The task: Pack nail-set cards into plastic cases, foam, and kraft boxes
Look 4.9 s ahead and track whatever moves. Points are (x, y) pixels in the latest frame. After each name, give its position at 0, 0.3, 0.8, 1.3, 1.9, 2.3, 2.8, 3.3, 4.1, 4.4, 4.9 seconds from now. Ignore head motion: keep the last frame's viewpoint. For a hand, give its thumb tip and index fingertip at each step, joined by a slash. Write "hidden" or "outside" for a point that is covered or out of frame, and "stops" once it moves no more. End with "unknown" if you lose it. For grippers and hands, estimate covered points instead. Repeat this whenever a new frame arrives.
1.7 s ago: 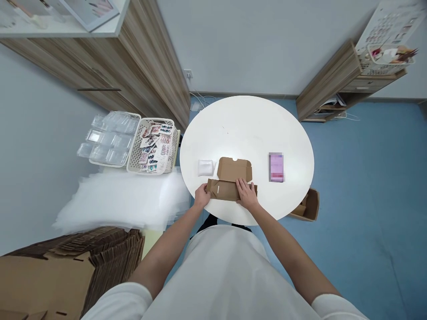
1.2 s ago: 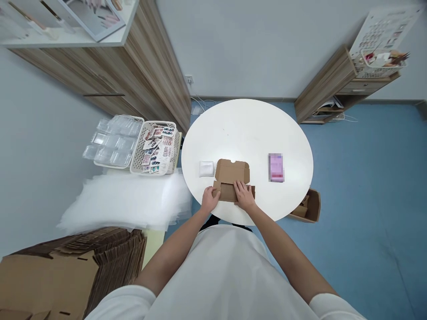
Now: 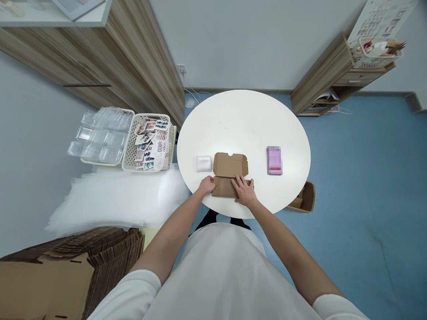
left hand: (217, 185)/(215, 183) (215, 187)/(213, 184) (221, 190)/(216, 177) (225, 199)/(228, 175) (227, 198)/(228, 176) (228, 198)/(228, 176) (227, 193)/(224, 177) (219, 190)/(218, 185) (199, 172)/(194, 168) (199, 167)/(195, 164) (198, 169)/(197, 166)
right hand: (236, 201)/(231, 180) (234, 201)/(231, 180) (235, 199)/(232, 178) (248, 195)/(254, 177) (247, 189)/(251, 175) (241, 187)/(243, 180) (243, 186)/(245, 187) (244, 185)/(245, 185) (214, 184)/(214, 171) (205, 172)/(206, 164) (205, 174)/(207, 166)

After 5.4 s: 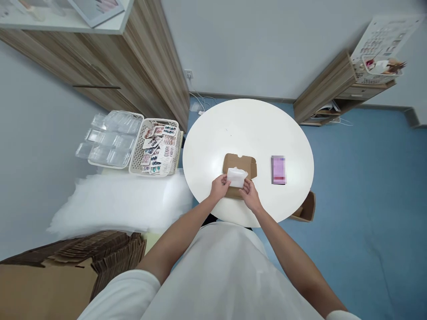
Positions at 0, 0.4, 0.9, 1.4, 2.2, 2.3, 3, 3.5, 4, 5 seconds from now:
kraft cardboard mailer box: (240, 176) (240, 176) (240, 176) (240, 176) (239, 183) (239, 183) (238, 183) (236, 191) (234, 192) (235, 195)
white foam-wrapped packet: (236, 178) (237, 190) (237, 191) (237, 193) (236, 195) (236, 195) (236, 195) (236, 195) (236, 195) hidden
left hand: (229, 182)/(229, 176) (230, 195)/(230, 193) (231, 195)/(230, 188) (231, 198)/(233, 192) (229, 180)/(226, 176) (228, 181)/(226, 177) (227, 185)/(226, 177) (224, 191)/(224, 184) (222, 194)/(225, 182) (221, 195)/(226, 184)
right hand: (239, 191)/(243, 178) (241, 201)/(242, 191) (242, 201)/(241, 194) (244, 203)/(240, 197) (251, 188)/(251, 183) (252, 187)/(251, 183) (255, 184)/(251, 182) (253, 198)/(251, 184) (251, 200)/(250, 187) (252, 200)/(248, 189)

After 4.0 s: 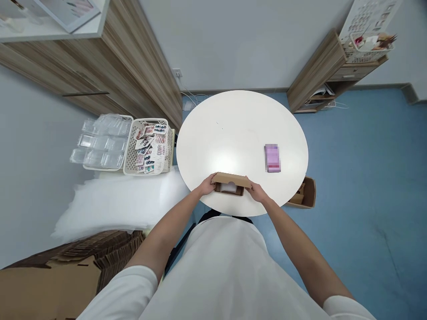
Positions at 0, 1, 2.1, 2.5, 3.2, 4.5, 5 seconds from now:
kraft cardboard mailer box: (230, 183) (231, 186) (237, 182) (249, 183) (255, 190) (246, 188) (256, 186)
left hand: (218, 186)/(219, 174) (217, 187)/(220, 176) (224, 193)/(221, 175) (236, 194)/(233, 178) (242, 203)/(240, 189) (230, 192)/(222, 174) (239, 191)/(230, 172)
right hand: (247, 189)/(244, 177) (247, 189)/(243, 179) (254, 194)/(251, 175) (268, 189)/(263, 174) (279, 184)/(273, 177) (268, 189)/(267, 172) (277, 187)/(275, 170)

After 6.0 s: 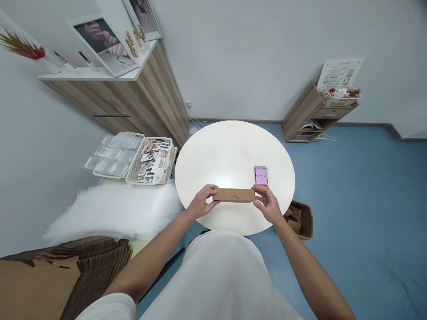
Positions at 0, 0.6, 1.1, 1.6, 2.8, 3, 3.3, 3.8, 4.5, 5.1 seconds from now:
kraft cardboard mailer box: (234, 195) (236, 192) (245, 199) (267, 214) (297, 214) stops
left hand: (218, 202)/(218, 195) (216, 204)/(209, 183) (225, 209)/(223, 193) (296, 219)/(291, 202) (288, 206)/(282, 196) (245, 207)/(240, 198) (188, 221)/(187, 214) (162, 212)/(160, 207) (152, 179)/(154, 179) (136, 175)/(139, 175)
right hand: (254, 202)/(254, 189) (241, 206)/(246, 193) (259, 213)/(265, 202) (323, 235)/(328, 225) (315, 211)/(311, 203) (276, 200)/(272, 193) (223, 207)/(221, 200) (186, 191)/(182, 187) (159, 174)/(157, 175) (149, 173)/(150, 176)

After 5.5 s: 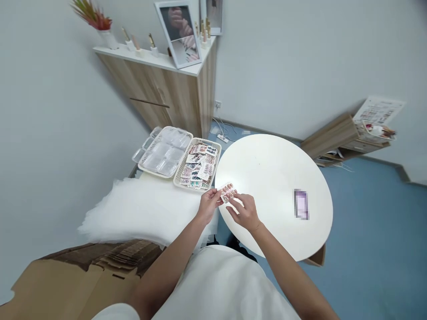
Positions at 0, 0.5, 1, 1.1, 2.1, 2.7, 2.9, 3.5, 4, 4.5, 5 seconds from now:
card of reddish press-on nails: (228, 192) (263, 209) (252, 206) (246, 202) (239, 195) stops
clear hinged plastic case: hidden hidden hidden hidden hidden (168, 167) (169, 168) (166, 168) (203, 173) (276, 218) (294, 225)
left hand: (222, 191)/(222, 194) (256, 209)/(252, 204) (250, 214)/(243, 203) (244, 208)/(238, 198) (237, 210)/(231, 198) (173, 174)/(163, 171) (167, 174)/(159, 172) (162, 174)/(158, 171) (195, 174)/(189, 167) (270, 211)/(267, 207) (292, 230)/(287, 230)
right hand: (231, 208)/(229, 200) (273, 214)/(267, 210) (260, 210)/(258, 205) (252, 206)/(251, 200) (241, 211)/(246, 195) (184, 175)/(180, 166) (175, 176)/(173, 165) (173, 169)/(174, 165) (214, 169)/(210, 173) (283, 217)/(278, 211) (295, 228)/(294, 221)

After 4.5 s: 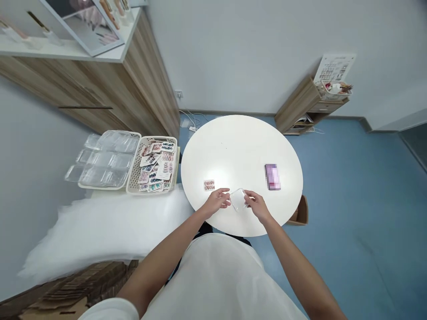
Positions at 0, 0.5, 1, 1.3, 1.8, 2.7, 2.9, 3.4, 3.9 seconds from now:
clear hinged plastic case: (238, 199) (259, 201) (256, 204) (255, 208) (255, 207) (252, 199) (249, 194) (241, 187) (240, 188)
left hand: (230, 194)/(231, 191) (257, 206)/(254, 207) (254, 219)/(246, 194) (255, 221)/(251, 198) (256, 220)/(251, 199) (245, 205)/(243, 204) (242, 203)/(239, 201) (235, 199)/(234, 197) (234, 201)/(234, 200)
right hand: (245, 196)/(242, 192) (260, 203)/(260, 197) (261, 216)/(257, 204) (260, 220)/(255, 208) (262, 215)/(254, 206) (257, 190)/(252, 191) (255, 181)/(250, 182) (248, 177)/(245, 175) (247, 179)/(246, 174)

